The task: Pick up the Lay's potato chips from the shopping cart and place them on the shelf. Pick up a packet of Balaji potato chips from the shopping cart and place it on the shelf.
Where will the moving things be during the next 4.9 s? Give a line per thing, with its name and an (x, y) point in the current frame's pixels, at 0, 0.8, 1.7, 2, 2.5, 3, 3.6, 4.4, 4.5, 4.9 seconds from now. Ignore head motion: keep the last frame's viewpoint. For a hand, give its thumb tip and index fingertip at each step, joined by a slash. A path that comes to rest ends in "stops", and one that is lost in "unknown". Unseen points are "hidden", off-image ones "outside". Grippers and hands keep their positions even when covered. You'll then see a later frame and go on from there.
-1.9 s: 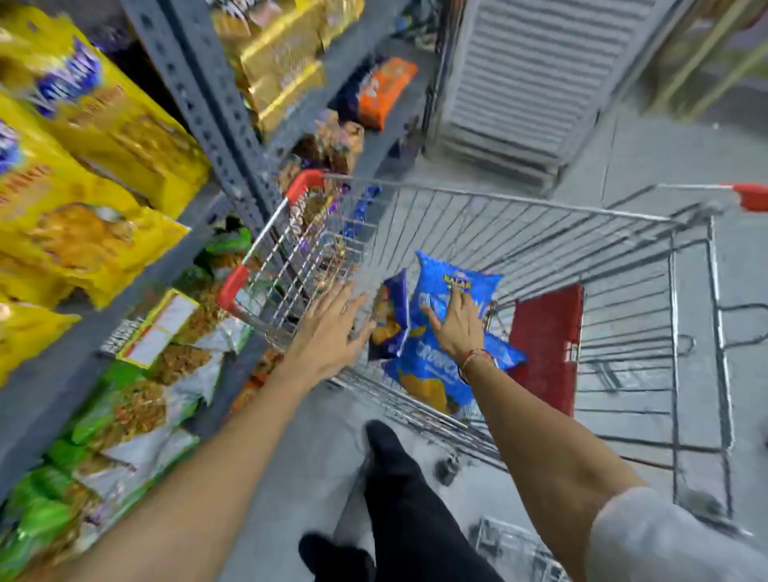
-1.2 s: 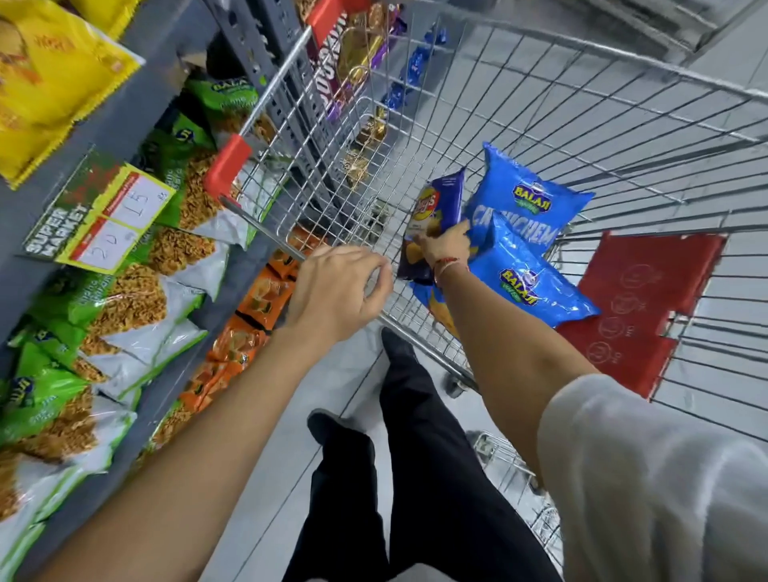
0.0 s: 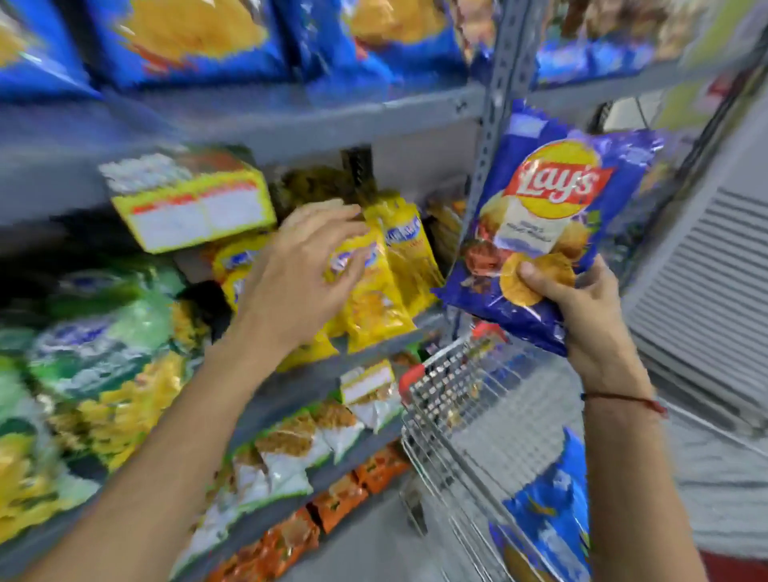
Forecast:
dark blue Lay's chips packet: (546, 228) outside outside outside stops
blue Balaji Crunchem chips packet: (550, 528) (550, 528) (550, 528) (550, 528) (550, 528) (550, 528) (576, 563) (606, 395) (602, 362) (528, 143)
left hand: (363, 250)/(363, 233) outside outside outside (364, 340)/(366, 327) (558, 505)/(552, 476) (540, 564)/(535, 518) (588, 403)/(578, 382) (583, 368)/(583, 347) (481, 175)/(464, 137)
right hand: (521, 267)/(538, 233) outside outside outside (446, 302)/(453, 294) (618, 569)/(634, 581) outside (639, 406)/(649, 416) (642, 360)/(651, 370) (593, 111)/(580, 132)

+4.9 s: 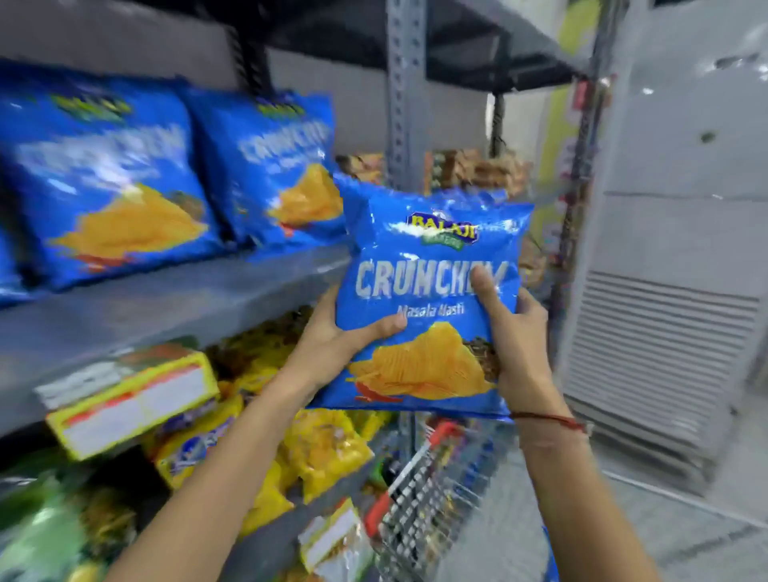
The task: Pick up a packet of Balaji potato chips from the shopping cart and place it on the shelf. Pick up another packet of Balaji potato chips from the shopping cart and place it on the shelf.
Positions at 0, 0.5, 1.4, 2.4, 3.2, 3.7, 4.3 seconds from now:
blue Balaji Crunchem chips packet: (427, 300) (129, 153) (63, 195) stops
blue Balaji Crunchem chips packet: outside outside outside outside outside (539, 460) (272, 209)
left hand: (397, 328)/(379, 293) (117, 168)/(91, 153) (222, 255)/(175, 210) outside/(525, 576) (556, 566)/(543, 581) (523, 461)/(504, 446) (224, 224)/(192, 195)
right hand: (467, 271)/(465, 278) (191, 100)/(232, 145) (315, 234)/(328, 226) outside outside (567, 432)/(560, 447) (328, 131)/(329, 180)

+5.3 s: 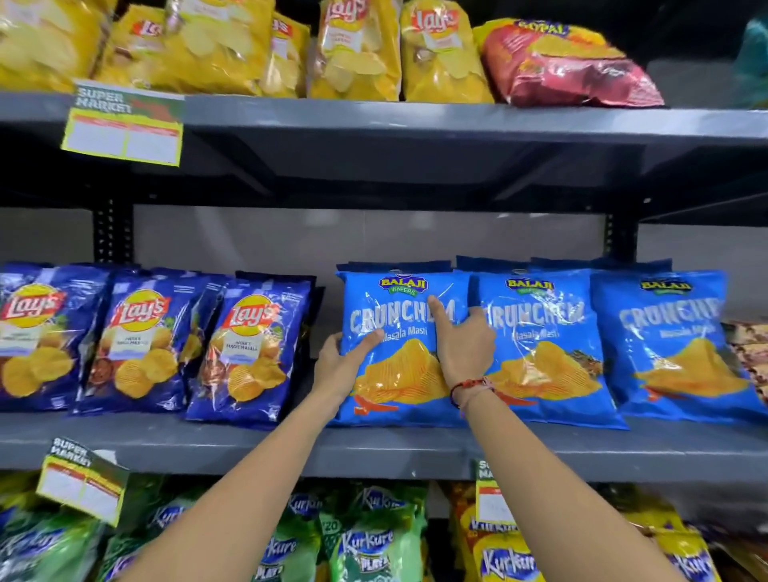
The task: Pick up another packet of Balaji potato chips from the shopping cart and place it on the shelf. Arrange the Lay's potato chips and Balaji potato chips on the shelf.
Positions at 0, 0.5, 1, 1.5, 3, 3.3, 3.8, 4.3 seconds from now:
dark blue Lay's chips packet: (250, 348) (250, 348) (249, 349) (250, 347) (228, 345) stops
blue Balaji Crunchem chips packet: (400, 348) (402, 350) (402, 350) (402, 350) (398, 349) (398, 349) (384, 328) (385, 337)
left hand: (383, 331)/(357, 334) (376, 352)/(332, 312) (214, 416)/(173, 370) (202, 439)/(174, 411) (365, 310)/(338, 312) (368, 315)/(356, 336) (351, 309)/(345, 318) (344, 313)/(326, 316)
right hand: (434, 292)/(457, 320) (432, 307)/(463, 297) (234, 356)/(295, 341) (243, 334)/(265, 341) (440, 309)/(467, 311) (430, 327)/(467, 331) (413, 318)/(437, 316) (419, 327)/(452, 313)

